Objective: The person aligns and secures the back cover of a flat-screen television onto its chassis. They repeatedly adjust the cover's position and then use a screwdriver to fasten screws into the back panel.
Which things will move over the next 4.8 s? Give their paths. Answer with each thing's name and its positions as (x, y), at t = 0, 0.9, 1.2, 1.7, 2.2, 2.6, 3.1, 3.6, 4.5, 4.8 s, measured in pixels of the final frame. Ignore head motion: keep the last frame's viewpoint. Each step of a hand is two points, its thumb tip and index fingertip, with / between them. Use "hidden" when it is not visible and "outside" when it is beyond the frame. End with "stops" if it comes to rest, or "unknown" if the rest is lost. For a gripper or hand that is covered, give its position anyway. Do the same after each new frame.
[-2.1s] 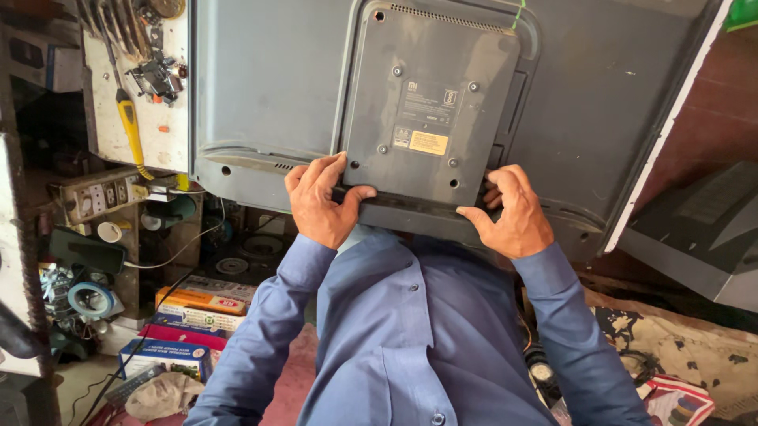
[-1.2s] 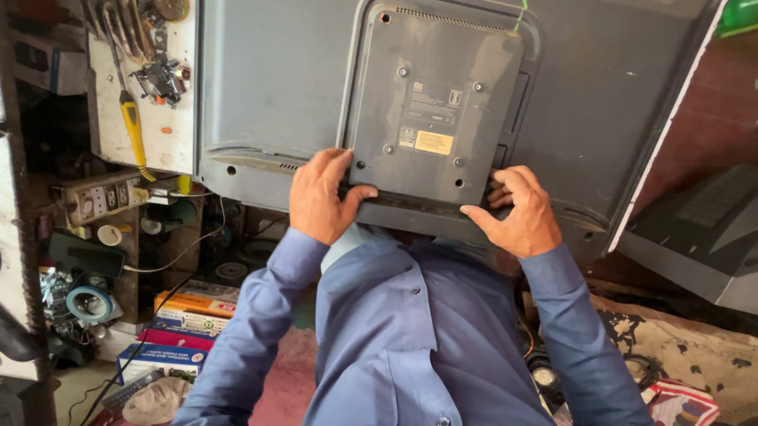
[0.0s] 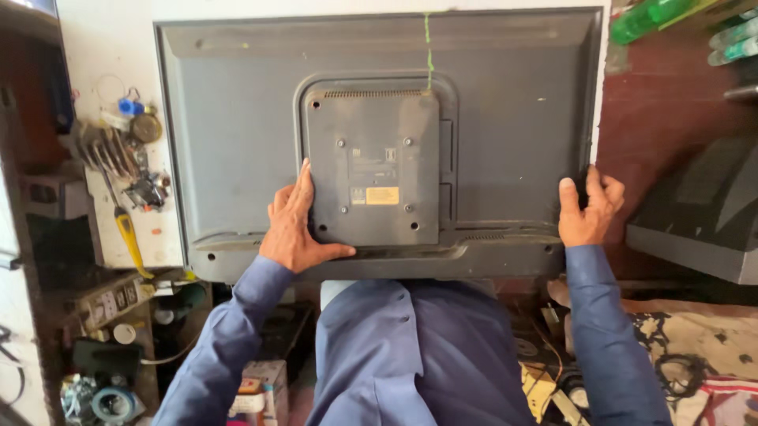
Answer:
left hand: (352, 256)/(305, 162) (350, 258)/(301, 161) (351, 255)/(303, 159) (350, 251)/(305, 158) (352, 253)/(304, 158) (355, 256)/(307, 160) (351, 252)/(301, 161) (357, 199)/(288, 149) (363, 249)/(296, 165) (369, 247)/(299, 168)
right hand: (566, 183)/(593, 165) (416, 167)/(440, 168) (425, 163)/(437, 166) (432, 161)/(439, 164) (433, 159)/(439, 160) (436, 161)/(440, 162) (521, 181)/(520, 172) (427, 248)/(449, 223) (505, 224)/(514, 224) (560, 199)/(584, 181)

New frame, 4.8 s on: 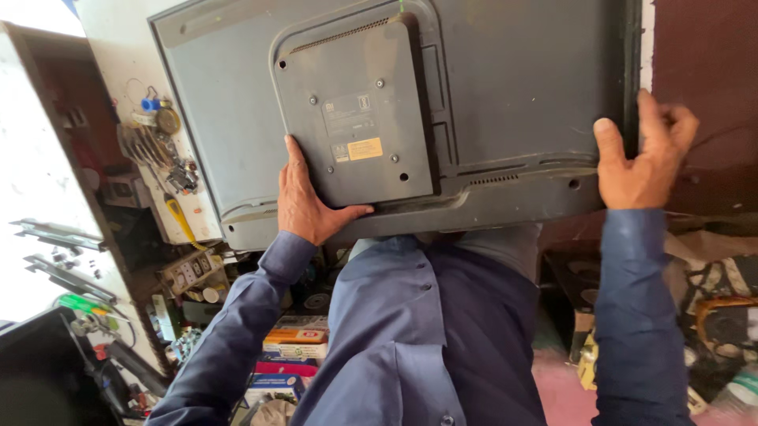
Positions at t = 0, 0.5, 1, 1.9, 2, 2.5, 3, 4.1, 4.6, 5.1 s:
gray square TV back cover with yellow label: (353, 116) (354, 114) (352, 119) (350, 128) (345, 128) (348, 126) (350, 123) (354, 133) (346, 128) (348, 127)
left hand: (367, 211)/(278, 138) (370, 205)/(277, 133) (367, 212)/(280, 137) (316, 186)/(288, 146) (315, 200)/(285, 154) (320, 221)/(300, 178) (321, 221)/(298, 178) (339, 200)/(300, 143) (299, 215)/(288, 178) (310, 221)/(302, 186)
right hand: (604, 130)/(641, 102) (598, 130)/(632, 103) (599, 132)/(628, 118) (580, 154)/(591, 133) (518, 170)/(527, 153) (411, 206)/(412, 175) (420, 204)/(420, 178) (404, 215)/(425, 170) (408, 214)/(419, 174) (410, 215)/(418, 170)

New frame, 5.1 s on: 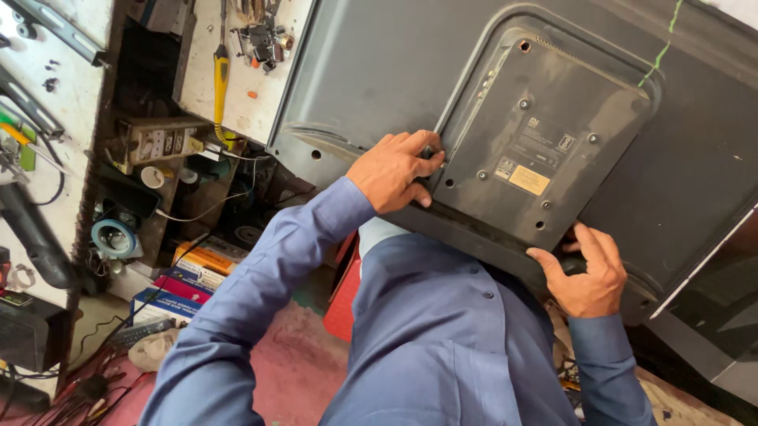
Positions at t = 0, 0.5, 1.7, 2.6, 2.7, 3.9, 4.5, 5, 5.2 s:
gray square TV back cover with yellow label: (542, 143) (546, 147) (545, 150) (592, 159) (595, 156) (592, 156) (598, 155) (585, 153) (583, 150)
left hand: (430, 203)/(442, 164) (432, 196)/(443, 160) (437, 218)/(441, 167) (436, 203)/(437, 165) (438, 202)/(436, 166) (441, 208)/(443, 165) (444, 209)/(453, 154) (433, 209)/(445, 164) (431, 208)/(444, 164)
right hand: (532, 251)/(573, 220) (536, 248)/(569, 220) (535, 249)/(570, 221) (543, 248)/(578, 216) (543, 247)/(577, 217) (610, 255)/(643, 237) (680, 267)/(710, 259) (690, 256)/(722, 246) (690, 255)/(721, 246)

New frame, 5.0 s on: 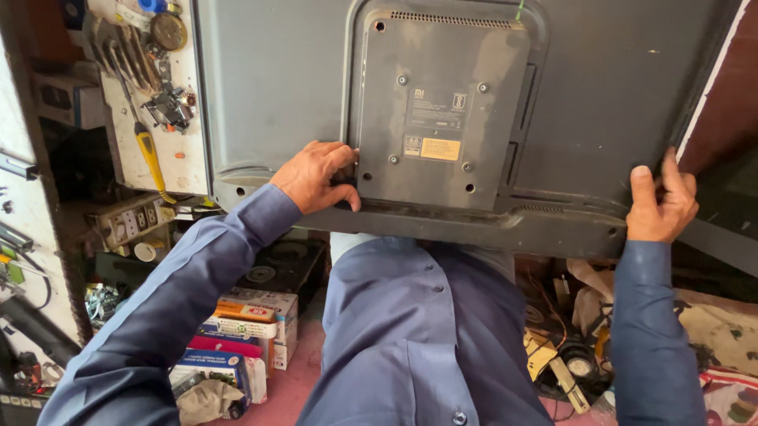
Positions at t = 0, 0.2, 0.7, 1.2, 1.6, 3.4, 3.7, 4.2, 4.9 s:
gray square TV back cover with yellow label: (441, 112) (439, 111) (437, 111) (438, 110) (443, 107) (401, 142) stops
green-handled screwdriver: hidden hidden hidden hidden hidden outside (147, 292) (210, 284) (248, 283)
left hand: (359, 204)/(357, 159) (358, 203)/(355, 160) (361, 201)/(352, 161) (359, 207)/(354, 154) (364, 198)/(354, 156) (62, 251)/(74, 252) (225, 255)/(225, 249) (38, 198)/(40, 200) (146, 185)/(147, 173)

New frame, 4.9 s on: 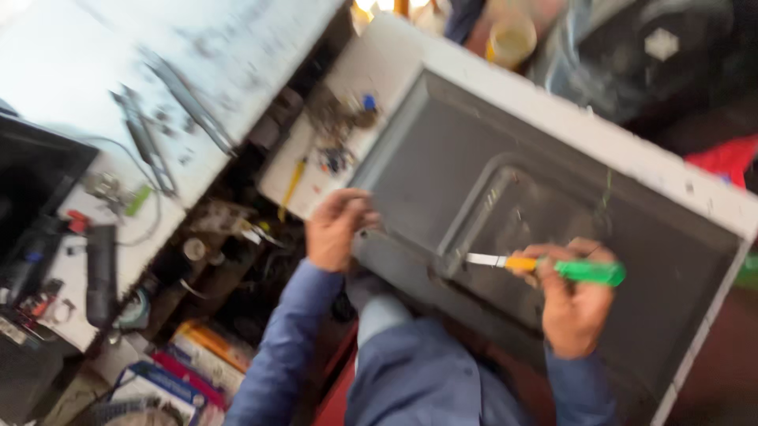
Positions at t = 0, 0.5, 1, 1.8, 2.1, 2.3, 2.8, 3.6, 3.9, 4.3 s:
green-handled screwdriver: (547, 267) (624, 340) (618, 343) (598, 341) (591, 343) (586, 343) (548, 350) (560, 380) (575, 367) (662, 407)
small screw: hidden (513, 294) hidden hidden hidden hidden hidden hidden hidden (542, 342)
left hand: (356, 201)/(360, 194) (504, 290)/(512, 287) (510, 293)/(515, 295) (512, 300)/(513, 300) (531, 367)/(531, 371) (527, 380)/(527, 384) (514, 394)/(508, 399) (522, 415)/(513, 423) (540, 403)/(530, 410) (523, 324)/(530, 332)
right hand: (542, 264)/(571, 246) (621, 330)/(724, 357) (619, 338)/(665, 364) (592, 342)/(634, 338) (594, 343)/(641, 321) (585, 342)/(622, 319) (545, 351)/(560, 325) (569, 380)/(580, 354) (569, 368)/(605, 337) (672, 404)/outside

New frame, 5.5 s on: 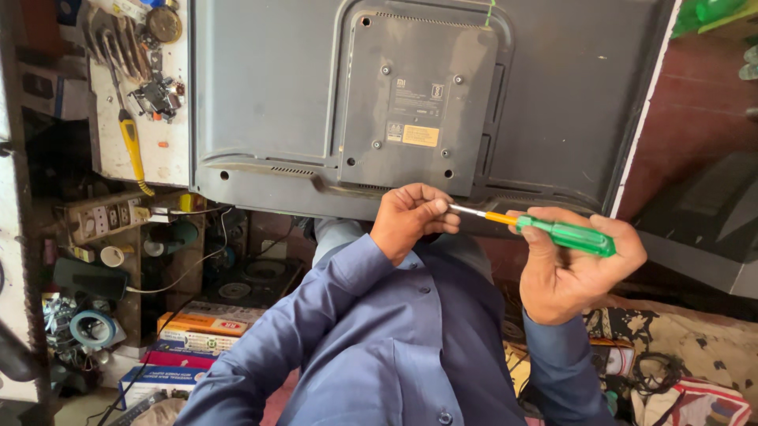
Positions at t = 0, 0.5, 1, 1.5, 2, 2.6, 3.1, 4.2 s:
green-handled screwdriver: (533, 226) (534, 222) (510, 211) (487, 206) (469, 195) (454, 193) (456, 189) (441, 189)
small screw: (448, 206) (456, 188) (447, 176) (435, 172) (434, 174) (428, 173) (424, 172) hidden
left hand: (441, 202)/(447, 202) (389, 198)/(359, 164) (385, 228)/(332, 165) (376, 228)/(333, 164) (375, 229)/(333, 163) (374, 228)/(332, 163) (374, 229)/(331, 165) (351, 222)/(329, 167)
right hand: (532, 221)/(598, 224) (531, 218)/(595, 226) (504, 216)/(562, 214) (478, 212)/(520, 208) (460, 199)/(485, 186) (446, 203)/(467, 185) (463, 211)/(478, 193) (454, 198)/(462, 189)

